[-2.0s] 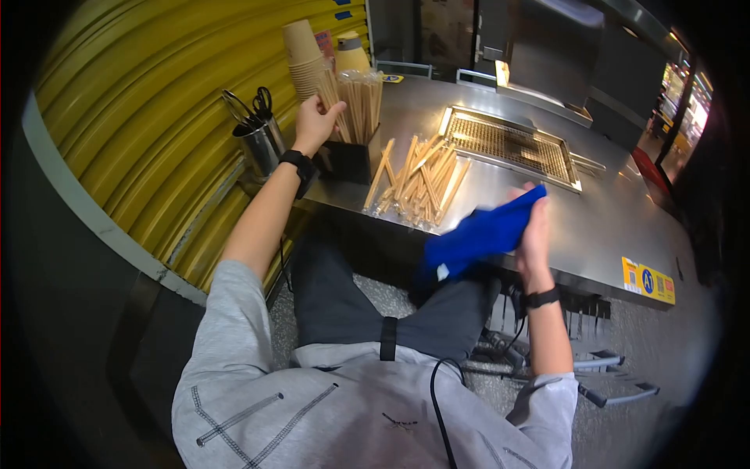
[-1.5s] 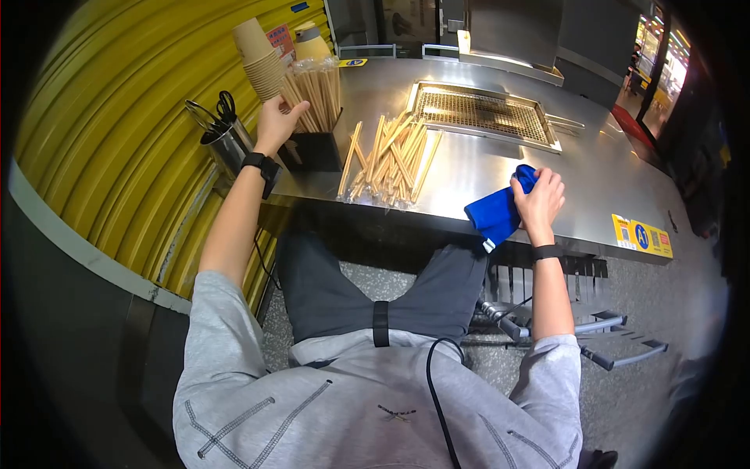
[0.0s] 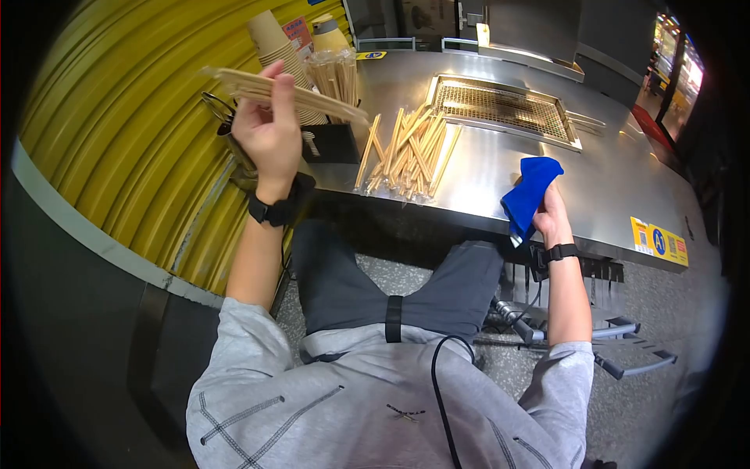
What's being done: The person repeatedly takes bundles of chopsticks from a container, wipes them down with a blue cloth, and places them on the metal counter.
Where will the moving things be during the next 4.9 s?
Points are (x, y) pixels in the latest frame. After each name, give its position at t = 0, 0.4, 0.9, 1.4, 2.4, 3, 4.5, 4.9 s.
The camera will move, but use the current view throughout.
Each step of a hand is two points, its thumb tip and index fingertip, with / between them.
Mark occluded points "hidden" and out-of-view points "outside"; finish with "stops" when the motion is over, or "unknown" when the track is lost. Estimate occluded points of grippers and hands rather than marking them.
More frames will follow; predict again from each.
blue cloth: (530, 193) (514, 176) (494, 193) (499, 196) (488, 201) (495, 194) (461, 221) (492, 199)
bundle of wrapped chopsticks: (287, 96) (444, 196) (468, 226) (477, 202) (470, 208) (473, 225) (466, 193) (477, 205)
left hand: (289, 78)/(286, 68) (457, 162)/(459, 162) (476, 214)/(479, 218) (451, 230)/(457, 238) (450, 239)/(437, 262) (451, 244)/(447, 271) (445, 231)/(455, 245) (452, 239)/(456, 254)
right hand: (546, 167)/(530, 169) (527, 168)/(509, 163) (504, 178)/(502, 173) (507, 173)/(499, 172) (494, 179)/(484, 182) (503, 176)/(495, 182) (455, 218)/(452, 211) (489, 193)/(481, 190)

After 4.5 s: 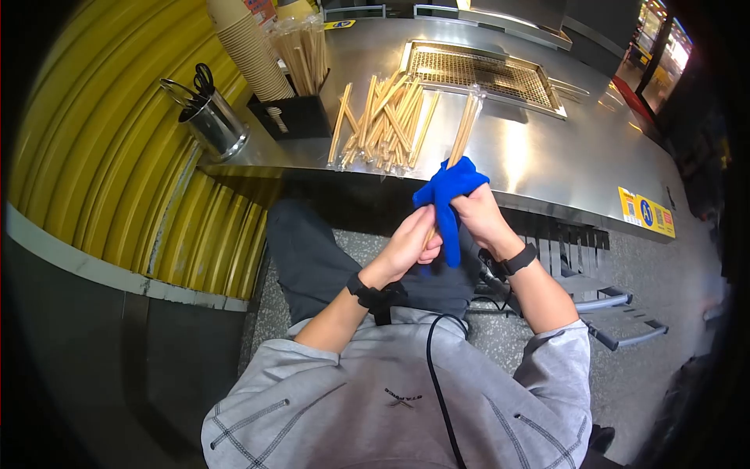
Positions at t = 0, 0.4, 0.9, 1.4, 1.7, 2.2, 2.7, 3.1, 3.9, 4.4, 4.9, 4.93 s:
blue cloth: (449, 195) (481, 170) (433, 212) (422, 227) (434, 226) (415, 243) (415, 229) (425, 221) (426, 218) (443, 191) (445, 200) (444, 201)
bundle of wrapped chopsticks: (452, 164) (465, 177) (417, 185) (371, 187) (339, 182) (360, 185) (368, 151) (342, 105) hidden hidden hidden hidden
bundle of wrapped chopsticks: hidden hidden hidden hidden hidden hidden hidden hidden (308, 51) (255, 74) (378, 134) (377, 136)
left hand: (432, 206)/(443, 222) (439, 215)/(445, 231) (386, 168)/(395, 168) (367, 169)/(376, 172) (314, 159)/(325, 161) (363, 171)/(371, 174) (396, 189)/(401, 177) (346, 129)/(338, 136) (321, 67)/(308, 69) (238, 57)/(233, 58) (397, 146)/(387, 124) (397, 147)/(386, 124)
right hand: (442, 192)/(438, 185) (477, 164)/(468, 161) (433, 207)/(423, 215) (417, 232)/(421, 239) (429, 222)/(425, 229) (414, 239)/(406, 238) (412, 220)/(402, 223) (427, 217)/(418, 225) (436, 205)/(418, 207) (449, 186)/(436, 180) (453, 188)/(447, 179) (453, 189)/(447, 180)

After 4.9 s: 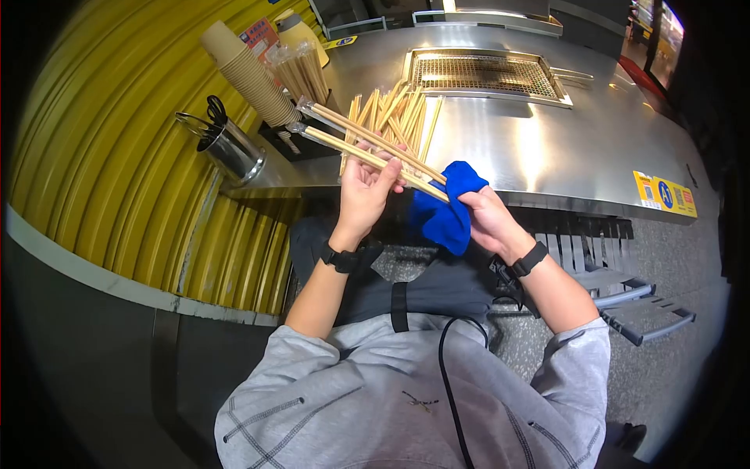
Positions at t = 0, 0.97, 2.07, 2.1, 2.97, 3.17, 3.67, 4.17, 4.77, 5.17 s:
blue cloth: (445, 206) (436, 216) (432, 208) (429, 211) (457, 200) (464, 190) (497, 170) (451, 197) (455, 192) (495, 168)
bundle of wrapped chopsticks: (373, 150) (373, 168) (344, 151) (347, 150) (458, 174) (464, 168) (468, 187) (458, 177) (454, 176) (469, 185)
left hand: (391, 158)/(381, 138) (383, 166)/(383, 154) (371, 165)/(377, 158) (375, 167)/(381, 159) (442, 218)/(447, 224) (439, 217)/(444, 233) (439, 233)/(434, 255) (425, 212)/(425, 249) (431, 220)/(440, 238) (436, 222)/(439, 243)
right hand: (453, 193)/(446, 185) (435, 212)/(425, 207) (453, 189)/(433, 187) (452, 190)/(432, 187) (454, 190)/(452, 179) (460, 185)/(458, 176) (503, 156)/(495, 150) (458, 181)/(451, 169) (453, 185)/(450, 174) (496, 159)/(489, 153)

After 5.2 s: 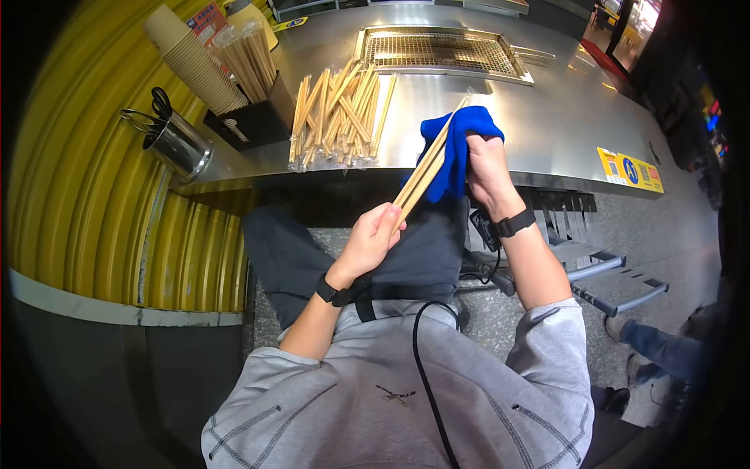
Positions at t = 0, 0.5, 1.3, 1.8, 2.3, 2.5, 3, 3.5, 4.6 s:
blue cloth: (457, 145) (408, 183) (438, 153) (404, 171) (381, 219) (382, 228) (386, 217) (398, 206) (395, 209)
bundle of wrapped chopsticks: (429, 164) (413, 145) (437, 135) (410, 134) (343, 184) (327, 185) (330, 141) hidden hidden
left hand: (396, 206)/(401, 227) (395, 202)/(393, 231) (402, 195)/(412, 205) (390, 189)/(399, 201) (340, 171)/(352, 177) (319, 170)/(333, 177) (348, 161)/(359, 165) (286, 74)/(270, 84) (243, 55)/(235, 60)
right hand: (457, 136)/(450, 130) (404, 172)/(400, 164) (426, 154)/(424, 145) (397, 175)/(393, 164) (386, 222)/(380, 228) (383, 230)/(376, 235) (384, 213)/(377, 215) (395, 197)/(388, 200) (392, 197)/(385, 201)

